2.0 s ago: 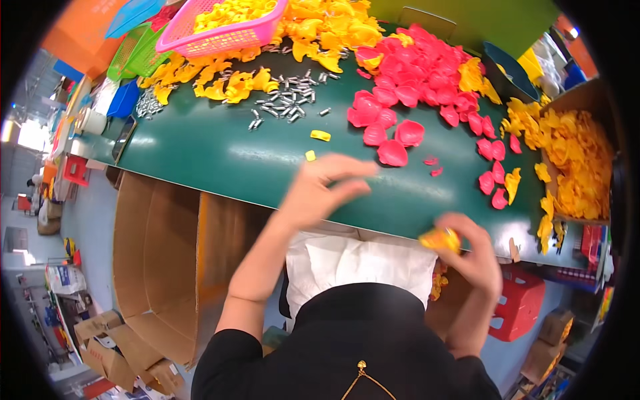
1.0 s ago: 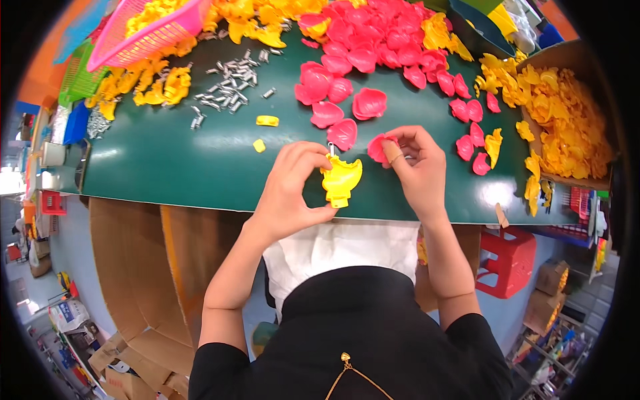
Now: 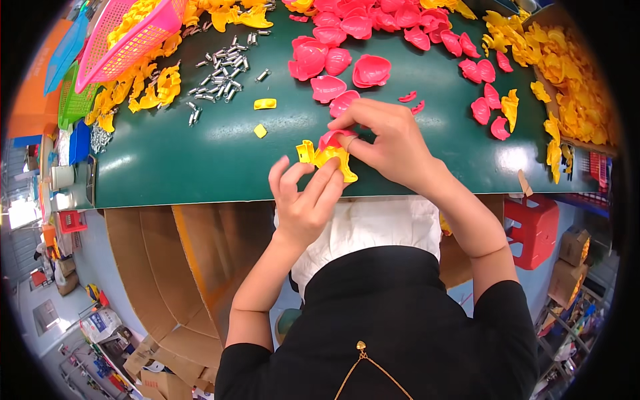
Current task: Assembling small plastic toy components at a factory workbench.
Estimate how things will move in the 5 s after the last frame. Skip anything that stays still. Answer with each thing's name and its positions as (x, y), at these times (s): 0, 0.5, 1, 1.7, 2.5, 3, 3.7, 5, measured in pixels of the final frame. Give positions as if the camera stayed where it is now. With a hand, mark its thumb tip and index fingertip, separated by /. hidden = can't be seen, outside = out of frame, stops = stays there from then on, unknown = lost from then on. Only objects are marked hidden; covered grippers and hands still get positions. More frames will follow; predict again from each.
yellow toy shell with metal pin: (328, 160) (327, 160) (326, 161) (347, 163) (349, 160) (395, 174) (385, 163) (397, 178)
pink plastic shell: (335, 139) (323, 143) (329, 147) (332, 166) (343, 150) (387, 181) (384, 181) (411, 167)
small pink plastic strip: (418, 107) (418, 107) (418, 107) (395, 129) (368, 148) hidden hidden hidden
yellow toy half shell: hidden hidden hidden hidden hidden hidden (428, 132) (400, 150)
left hand: (338, 180)/(333, 172) (330, 180)/(336, 173) (337, 181)/(341, 175) (339, 179)/(348, 167) (353, 176)/(358, 166) (354, 160)/(395, 146) (358, 166)/(381, 131) (403, 205)/(392, 138)
right hand: (345, 137)/(341, 125) (336, 142)/(339, 134) (354, 166)/(335, 136) (406, 138)/(401, 128) (375, 163)/(370, 148) (494, 44)/(493, 46) (445, 155)/(431, 137) (406, 195)/(415, 152)

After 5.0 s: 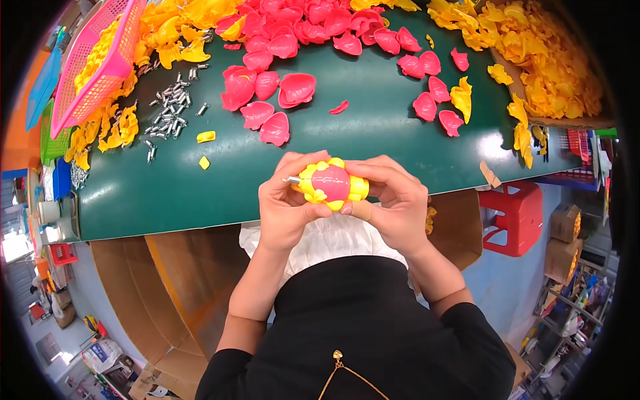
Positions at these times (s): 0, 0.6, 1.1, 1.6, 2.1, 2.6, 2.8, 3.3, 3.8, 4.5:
yellow toy shell with metal pin: (328, 194) (338, 192) (350, 155) (351, 160) (366, 145) (335, 159) (338, 162) hidden hidden hidden
small pink plastic strip: hidden (335, 188) (347, 147) (349, 153) (357, 150) (371, 147) (362, 152) hidden hidden hidden
yellow toy half shell: (328, 165) (333, 177) (347, 140) (348, 145) (362, 132) (334, 138) (337, 141) hidden hidden hidden
yellow plastic ring: hidden hidden hidden hidden (232, 36) (298, 152) (304, 153) hidden hidden hidden
pink plastic shell: hidden hidden (230, 23) (204, 37) (203, 52) (202, 69) stops
left hand: (335, 220)/(320, 154) (325, 202)/(314, 170) (226, 47)/(221, 39) (208, 43)/(203, 28) (240, 44)/(234, 34) (294, 168)/(296, 137) (312, 169)/(314, 144) (184, 107)/(187, 100) (173, 66)/(177, 61) (255, 184)/(255, 178)
right hand: (341, 208)/(344, 164) (338, 210)/(335, 170) (347, 168)/(353, 134) (346, 175)/(353, 138) (360, 166)/(376, 124) (331, 191)/(356, 127) (344, 204)/(360, 137) (442, 211)/(439, 199) (239, 51)/(246, 43) (318, 165)/(315, 154)

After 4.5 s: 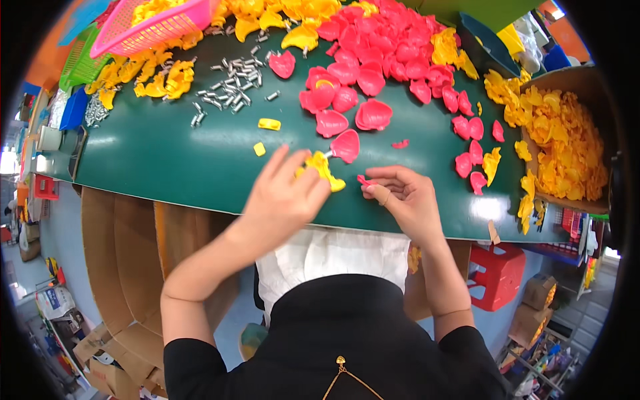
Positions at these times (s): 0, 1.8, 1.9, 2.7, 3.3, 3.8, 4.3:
yellow toy shell with metal pin: (320, 170) (311, 194) (310, 194) (337, 208) (382, 208) (371, 200) (377, 200)
small pink plastic strip: (364, 181) (329, 215) (328, 215) (353, 216) hidden hidden (378, 194)
pink plastic shell: (345, 146) (321, 186) (321, 186) (346, 189) (374, 201) (366, 212) (386, 222)
yellow toy half shell: hidden hidden hidden hidden (489, 82) (415, 198) (411, 201)
left hand: (303, 188)/(309, 182) (314, 219)/(320, 202) (314, 219)/(320, 202) (308, 227)/(311, 195) (355, 182)/(378, 180) (356, 206)/(375, 167) (377, 228)/(377, 166)
right hand: (369, 188)/(367, 177) (328, 186)/(329, 178) (328, 185)/(329, 177) (348, 197)/(343, 177) (483, 89)/(490, 76) (427, 198)/(436, 169) (398, 226)/(409, 180)

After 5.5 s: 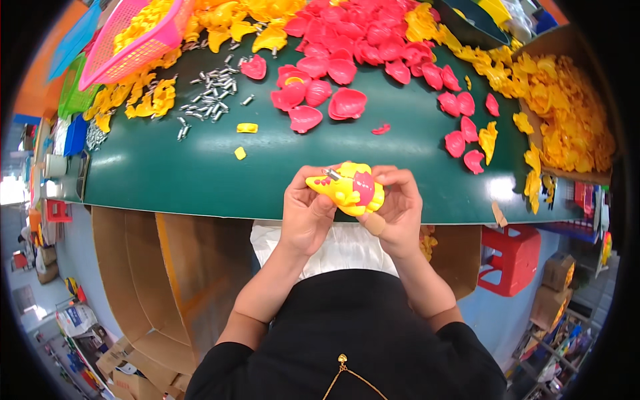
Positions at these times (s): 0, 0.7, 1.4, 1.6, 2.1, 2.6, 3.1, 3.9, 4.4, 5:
yellow toy shell with metal pin: (346, 196) (368, 182) (404, 164) (382, 162) (375, 176) (393, 183) (382, 202) (365, 196) hidden hidden
small pink plastic strip: (323, 181) (377, 172) hidden hidden hidden hidden (412, 198) (367, 190) hidden hidden
yellow toy half shell: (352, 170) (365, 167) (404, 142) (385, 138) (377, 153) (392, 161) (386, 184) (362, 183) hidden hidden
yellow plastic ring: (293, 81) (297, 81) (306, 120) (330, 155) (337, 169) (347, 177) (353, 183) hidden hidden hidden
yellow toy shell with metal pin: hidden hidden hidden hidden hidden hidden hidden hidden (161, 85) (310, 171)
left hand: (323, 202)/(327, 162) (298, 86)/(292, 75) (296, 126)/(303, 94) (317, 161)/(329, 131) (338, 186)/(330, 135) (346, 194)/(342, 160) (349, 197)/(348, 165) (322, 201)/(322, 186) (172, 84)/(158, 87) (293, 198)/(301, 180)
right hand: (355, 220)/(372, 174) (364, 194)/(368, 161) (405, 175)/(406, 124) (391, 182)/(387, 116) (388, 191)/(384, 131) (397, 201)/(395, 138) (372, 232)/(387, 175) (361, 213)/(364, 183) (396, 188)/(397, 171) (315, 88)/(321, 79)

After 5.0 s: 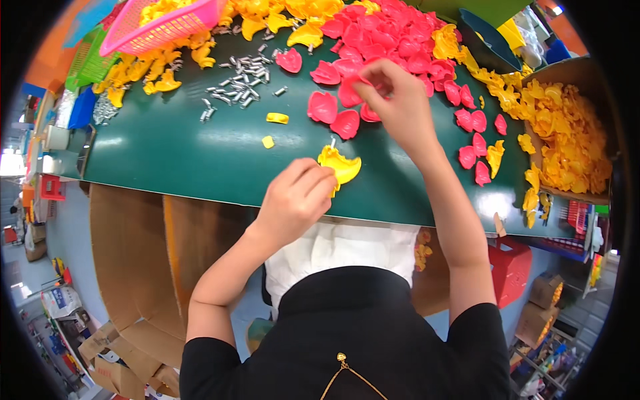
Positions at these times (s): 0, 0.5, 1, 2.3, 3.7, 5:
yellow toy shell with metal pin: (339, 166) (342, 178) (339, 174) (341, 173) (340, 179) (360, 176)
pink plastic shell: (352, 90) (372, 155) (346, 160) (347, 159) (342, 165) (349, 171)
small pink plastic strip: (408, 135) (408, 135) (408, 135) (408, 135) (408, 135) (369, 169)
left hand: (318, 191)/(331, 174) (328, 198)/(341, 184) (339, 198)/(342, 183) (335, 194)/(342, 184) (334, 194)/(341, 186) (354, 191)/(360, 182)
right hand: (355, 88)/(361, 81) (373, 153)/(378, 149) (350, 158)/(353, 152) (359, 160)/(358, 151) (364, 176)/(360, 154) (372, 183)/(374, 175)

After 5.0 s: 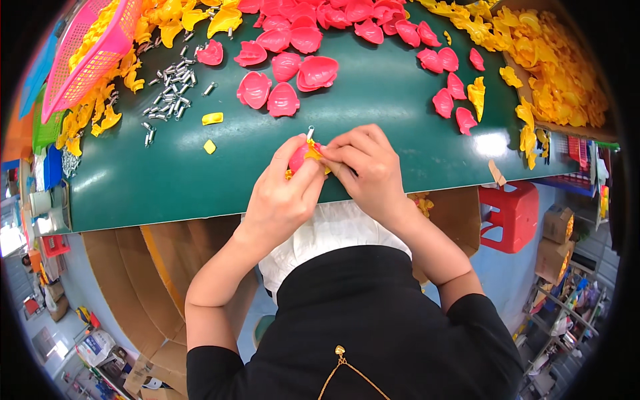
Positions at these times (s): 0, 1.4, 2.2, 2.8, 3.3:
yellow toy shell with metal pin: (312, 158) (330, 164) (338, 175) (319, 190) (318, 162)
pink plastic shell: (298, 157) (327, 185) (328, 180) (328, 175) hidden
small pink plastic strip: (319, 148) hidden (344, 169) (290, 185) (318, 152)
yellow toy half shell: hidden (388, 134) (359, 177) (318, 160) (315, 145)
left hand: (310, 177)/(313, 166) (317, 189)/(318, 133) (348, 210)/(331, 136) (316, 207)/(303, 165) (235, 135)/(234, 116)
right hand: (328, 162)/(327, 153) (390, 136)/(384, 106) (353, 211)/(355, 152) (336, 208)/(333, 150) (320, 182)/(317, 138)

